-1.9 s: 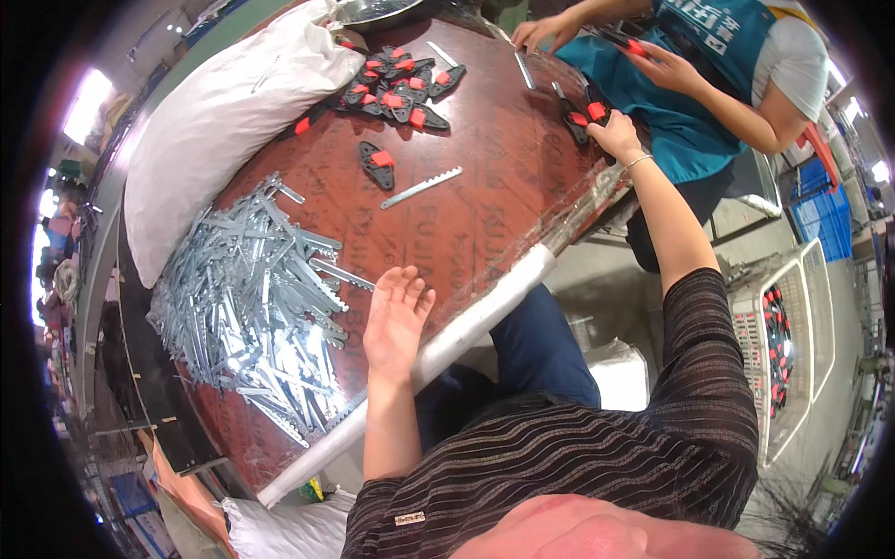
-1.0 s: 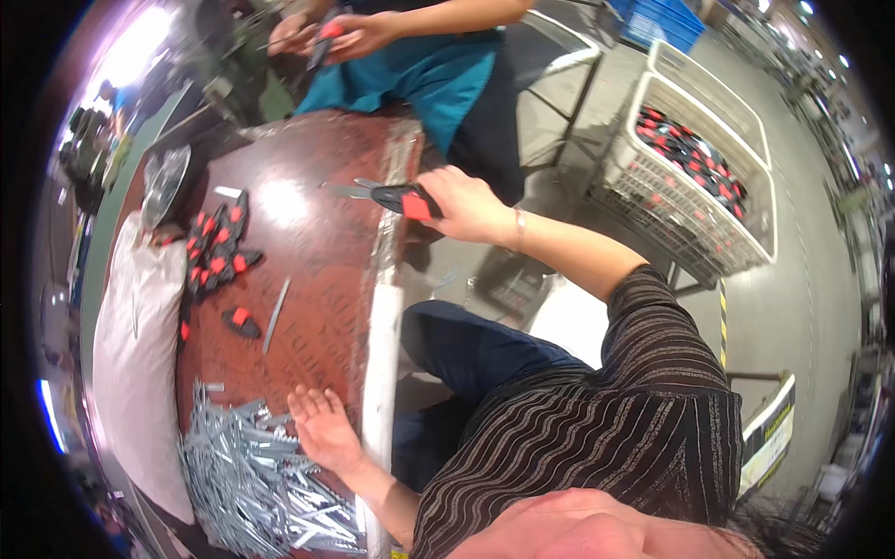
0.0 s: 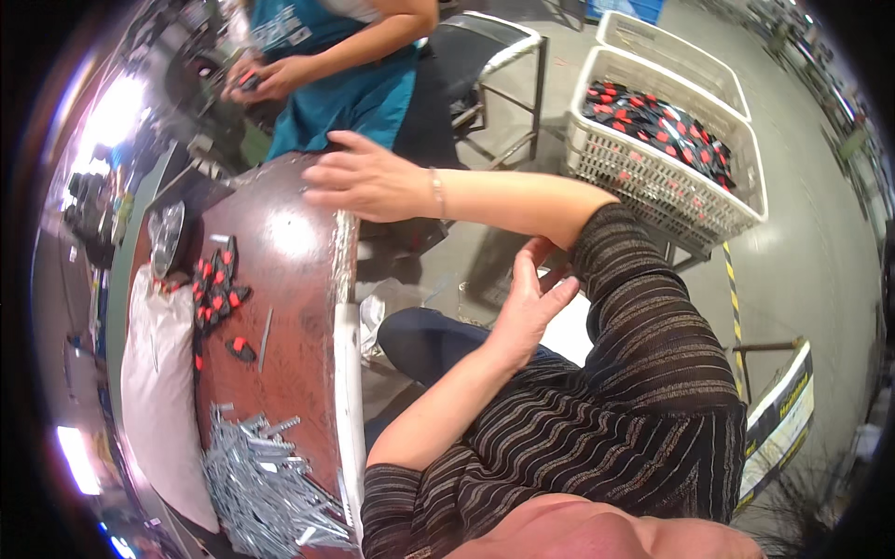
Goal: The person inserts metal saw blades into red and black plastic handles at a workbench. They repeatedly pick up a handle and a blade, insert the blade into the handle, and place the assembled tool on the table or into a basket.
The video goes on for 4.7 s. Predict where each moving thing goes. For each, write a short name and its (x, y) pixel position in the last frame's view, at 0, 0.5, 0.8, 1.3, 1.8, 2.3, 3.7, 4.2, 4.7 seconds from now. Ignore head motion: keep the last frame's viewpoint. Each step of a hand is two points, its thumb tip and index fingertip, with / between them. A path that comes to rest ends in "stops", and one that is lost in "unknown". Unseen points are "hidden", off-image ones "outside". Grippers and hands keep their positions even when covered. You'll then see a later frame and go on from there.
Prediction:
red and black plastic handle: (240, 349) (240, 349) (240, 349) (240, 349) (240, 349) (240, 349) (294, 421) (308, 424) (323, 413)
serrated metal blade: (266, 338) (266, 338) (266, 338) (266, 338) (266, 338) hidden (312, 371) (325, 374) (336, 382)
left hand: (572, 277)/(556, 239) (482, 349)/(461, 296) (395, 546)/(446, 500) outside outside/(379, 529) (310, 482)/(293, 474) (318, 429)/(277, 407) (326, 435)/(287, 413) (336, 425)/(301, 400)
right hand: (347, 201)/(314, 200) (233, 327)/(223, 338) (229, 344)/(214, 347) (231, 420)/(228, 423) (271, 357)/(267, 351) (278, 361)/(274, 362) (340, 350)/(313, 349) (350, 347)/(321, 353) (355, 372)/(328, 373)

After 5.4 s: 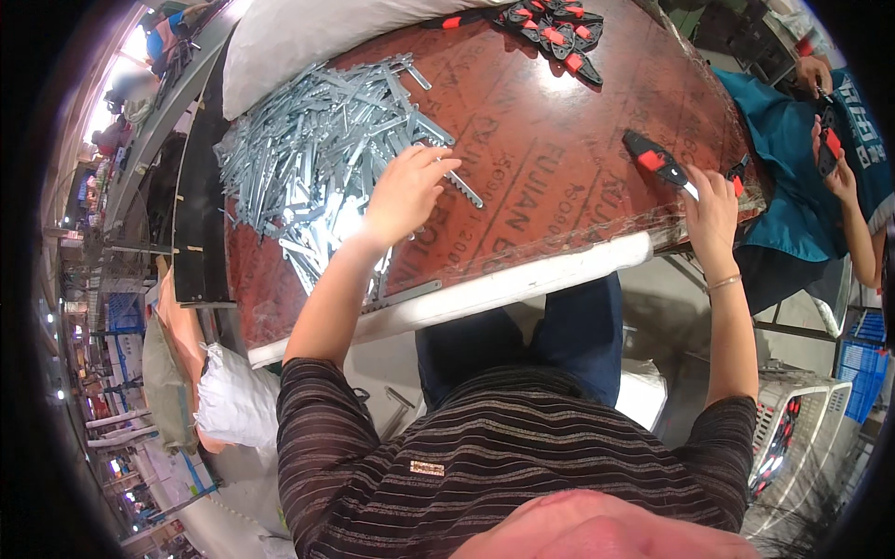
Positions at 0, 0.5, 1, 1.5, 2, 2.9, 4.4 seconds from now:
red and black plastic handle: (653, 158) (682, 142) (682, 142) (682, 142) (682, 142) (682, 142) hidden
serrated metal blade: (459, 184) (574, 197) (626, 157) (620, 161) (622, 152) (568, 255) (617, 238)
red and black plastic handle: (450, 22) (450, 22) (470, 20) (517, 27) (560, 83) (499, 196) (564, 266)
cluster of red and black handles: (555, 39) (555, 39) (555, 39) (580, 53) (645, 117) stops
left hand: (441, 191)/(457, 167) (555, 199)/(570, 192) (483, 32)/(467, 17) (565, 47)/(543, 34) (562, 97)/(559, 71) (467, 151)/(474, 150) (529, 237)/(564, 229)
right hand: (690, 188)/(693, 169) (545, 222)/(553, 170) (619, 185)/(614, 184) (619, 193)/(615, 193) (619, 183)/(613, 183) (579, 275)/(583, 263) (628, 264)/(623, 248)

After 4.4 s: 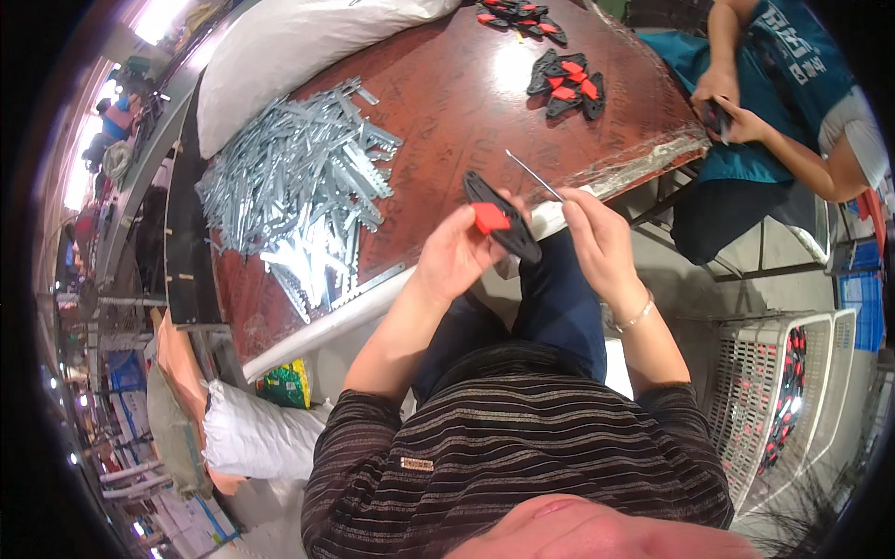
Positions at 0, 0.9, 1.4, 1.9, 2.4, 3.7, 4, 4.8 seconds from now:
serrated metal blade: (536, 176) (531, 230) (533, 232) (539, 243) hidden hidden hidden hidden
red and black plastic handle: (499, 217) (452, 189) (456, 189) (481, 205) (522, 220) hidden hidden hidden
pile of metal blades: (296, 184) (296, 184) (296, 184) (296, 184) (296, 184) (290, 189) (293, 190) (294, 152)
left hand: (470, 204)/(504, 194) (426, 191)/(449, 164) (427, 188)/(451, 165) (461, 206)/(477, 178) (479, 206)/(508, 183) (360, 247)/(310, 218) (358, 220)/(316, 189) (377, 154)/(361, 119)
right hand: (565, 208)/(559, 197) (565, 255)/(561, 237) (568, 254)/(564, 236) (545, 255)/(546, 238) (544, 256)/(558, 223) (534, 245)/(518, 222) (430, 257)/(396, 215) (391, 165)/(385, 114)

